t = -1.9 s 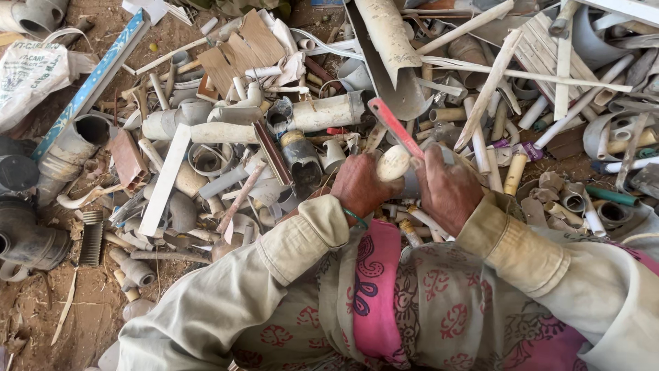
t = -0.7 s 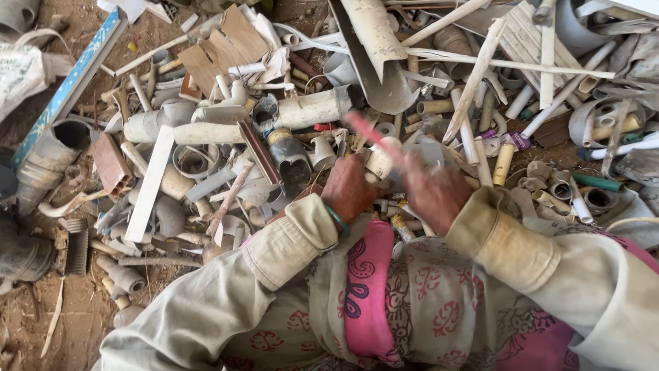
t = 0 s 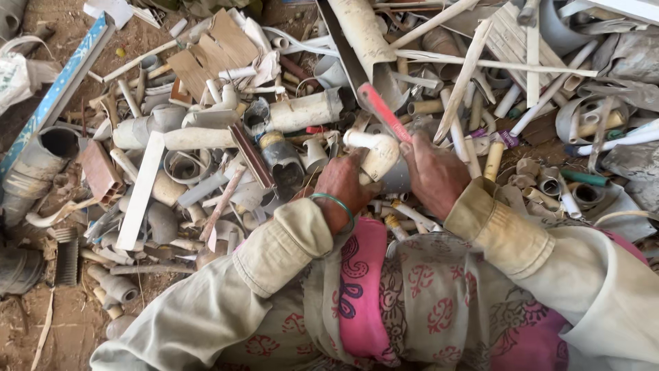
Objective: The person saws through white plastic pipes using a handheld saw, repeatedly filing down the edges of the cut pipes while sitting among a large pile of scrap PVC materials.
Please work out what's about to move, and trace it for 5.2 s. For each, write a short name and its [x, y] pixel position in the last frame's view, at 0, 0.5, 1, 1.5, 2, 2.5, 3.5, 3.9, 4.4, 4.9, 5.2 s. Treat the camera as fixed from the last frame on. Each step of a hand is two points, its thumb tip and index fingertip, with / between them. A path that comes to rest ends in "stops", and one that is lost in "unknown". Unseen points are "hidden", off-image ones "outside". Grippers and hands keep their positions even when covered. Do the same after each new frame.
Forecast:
white L-shaped PVC pipe with elbow: [381, 153] [381, 149] [377, 159] [377, 160] [375, 150] [392, 148] [387, 145] [385, 143] [390, 141] [389, 150] [386, 149]
red hand saw blade with handle: [392, 123] [372, 154] [381, 142] [384, 137] [371, 149] [422, 102] [402, 124] [396, 128] [400, 116] [392, 122] [379, 141]
left hand: [377, 187]/[364, 157] [372, 188]/[366, 158] [372, 190]/[360, 162] [372, 187]/[362, 158] [372, 183]/[360, 157] [377, 176]/[376, 134] [381, 178]/[372, 132] [384, 179]/[370, 132] [384, 181]/[369, 141] [391, 183]/[382, 165] [390, 184]/[380, 160]
right hand: [405, 146]/[416, 147] [397, 169]/[406, 160] [399, 166]/[410, 165] [395, 163]/[408, 163] [393, 166]/[405, 166] [426, 130]/[416, 152] [395, 148]/[407, 144] [384, 161]/[413, 147] [382, 164]/[423, 138] [382, 163]/[418, 140] [381, 163]/[407, 154]

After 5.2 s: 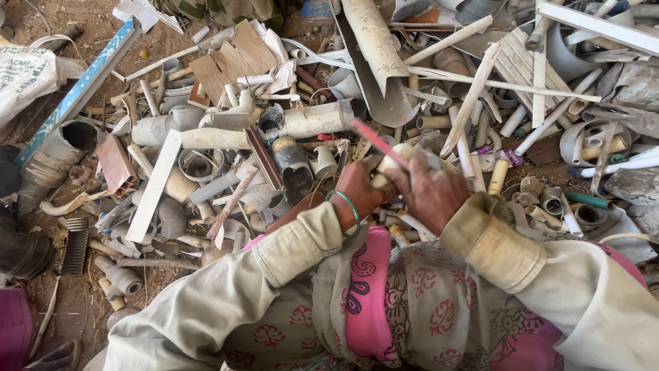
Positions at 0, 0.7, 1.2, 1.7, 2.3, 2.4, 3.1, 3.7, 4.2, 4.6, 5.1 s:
white L-shaped PVC pipe with elbow: [396, 159] [397, 160] [399, 156] [397, 157] [392, 117] [408, 103] [403, 129] [357, 140] [363, 154] [363, 160] [347, 152]
red hand saw blade with handle: [389, 150] [399, 142] [405, 139] [401, 137] [486, 81] [508, 76] [486, 116] [430, 133] [406, 169] [403, 175] [395, 178]
left hand: [398, 193]/[390, 169] [391, 193]/[384, 166] [387, 190]/[380, 157] [382, 194]/[377, 161] [389, 161]/[381, 120] [400, 147]/[391, 100] [403, 154]/[392, 127] [365, 168]/[354, 144] [367, 174]/[367, 158] [366, 178]/[365, 161] [355, 170]/[356, 164]
right hand: [391, 172]/[416, 164] [388, 177]/[420, 168] [392, 177]/[429, 163] [391, 179]/[426, 166] [469, 104]/[475, 106] [485, 91]/[483, 95] [480, 99]/[472, 112] [423, 147]/[420, 151] [422, 196]/[423, 204] [413, 203]/[406, 185] [401, 191]/[396, 201]

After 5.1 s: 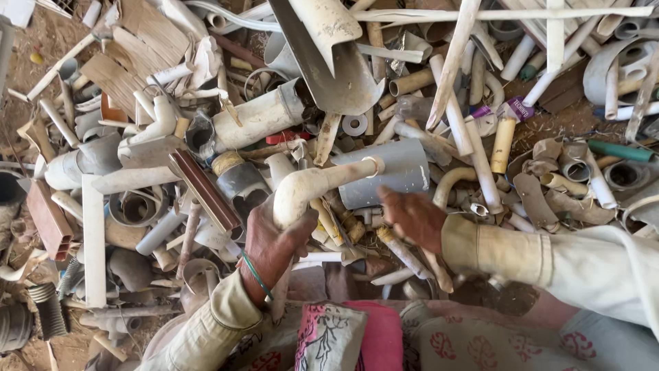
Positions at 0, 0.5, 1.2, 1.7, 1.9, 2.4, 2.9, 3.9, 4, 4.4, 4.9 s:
white L-shaped PVC pipe with elbow: [298, 190] [279, 194] [285, 197] [289, 204] [284, 209] [289, 219] [291, 217] [357, 221] [365, 206] [386, 165] [391, 155]
red hand saw blade with handle: [377, 183] [335, 206] hidden hidden hidden [341, 208] [378, 166] [372, 206] [380, 193] [403, 160] [396, 167]
left hand: [313, 218]/[316, 200] [302, 207]/[307, 211] [310, 217]/[309, 209] [319, 229]/[315, 218] [316, 227]/[313, 224] [312, 234]/[322, 233] [315, 242]/[324, 234] [362, 260]/[370, 247] [368, 244]/[369, 236] [376, 207]/[375, 214] [377, 197]/[372, 206]
right hand: [387, 205]/[384, 210] [362, 222]/[367, 238] [385, 212]/[381, 197] [382, 204]/[387, 214] [374, 213]/[378, 218] [367, 235]/[364, 223] [414, 204]/[400, 187] [395, 236]/[403, 210] [402, 223]/[422, 203] [415, 185]/[436, 176] [420, 186]/[435, 190]

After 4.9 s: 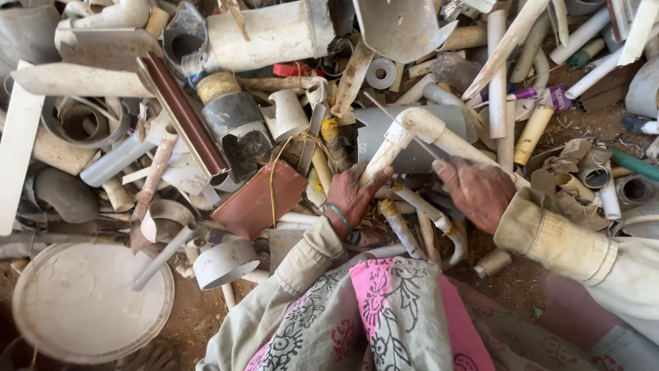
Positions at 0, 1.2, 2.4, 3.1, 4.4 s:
red hand saw blade with handle: [414, 137] [400, 153] [400, 148] [390, 171] [403, 147]
left hand: [389, 170]/[374, 177] [376, 189]/[367, 182] [384, 207]/[380, 206] [340, 167]/[378, 206] [319, 183]/[374, 203]
right hand: [440, 168]/[449, 173] [428, 175]/[434, 174] [426, 182]/[439, 185] [418, 196]/[432, 195] [414, 182]/[429, 190]

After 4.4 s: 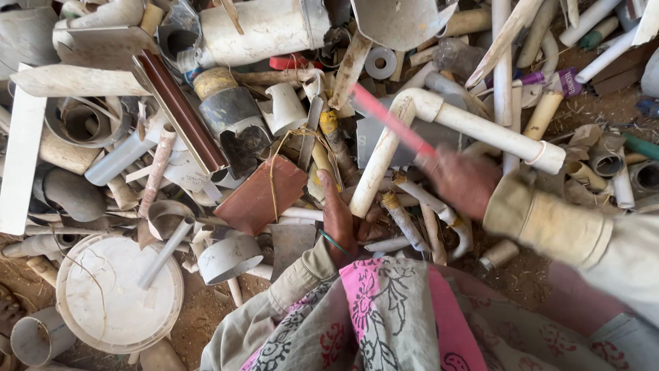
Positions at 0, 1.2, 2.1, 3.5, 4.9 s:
white L-shaped PVC pipe with elbow: [414, 104] [416, 100] [457, 111] [449, 107] [452, 105]
red hand saw blade with handle: [405, 132] [411, 128] [444, 133] hidden [442, 133]
left hand: [317, 172]/[375, 190] [359, 173]/[384, 202] [383, 182]/[365, 155] [392, 194]/[375, 168] [389, 203]/[382, 191]
right hand: [417, 168]/[432, 176] [424, 167]/[436, 177] [454, 172]/[460, 175] [461, 177]/[472, 171] [475, 178]/[482, 167]

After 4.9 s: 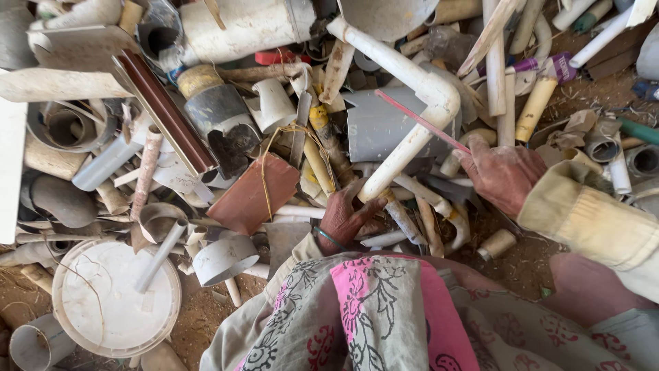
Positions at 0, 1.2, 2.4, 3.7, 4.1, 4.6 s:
white L-shaped PVC pipe with elbow: [442, 101] [440, 115] [436, 123] [449, 107] [444, 107] [445, 111]
red hand saw blade with handle: [435, 130] [431, 146] [442, 111] [435, 126] [432, 127] [413, 158]
left hand: [384, 201]/[377, 189] [379, 211]/[374, 203] [352, 191]/[349, 165] [371, 196]/[353, 172] stops
right hand: [469, 173]/[475, 162] [460, 176]/[463, 168] [463, 143]/[483, 147] [449, 169]/[457, 176] [446, 174]/[456, 177] [438, 192]/[450, 203]

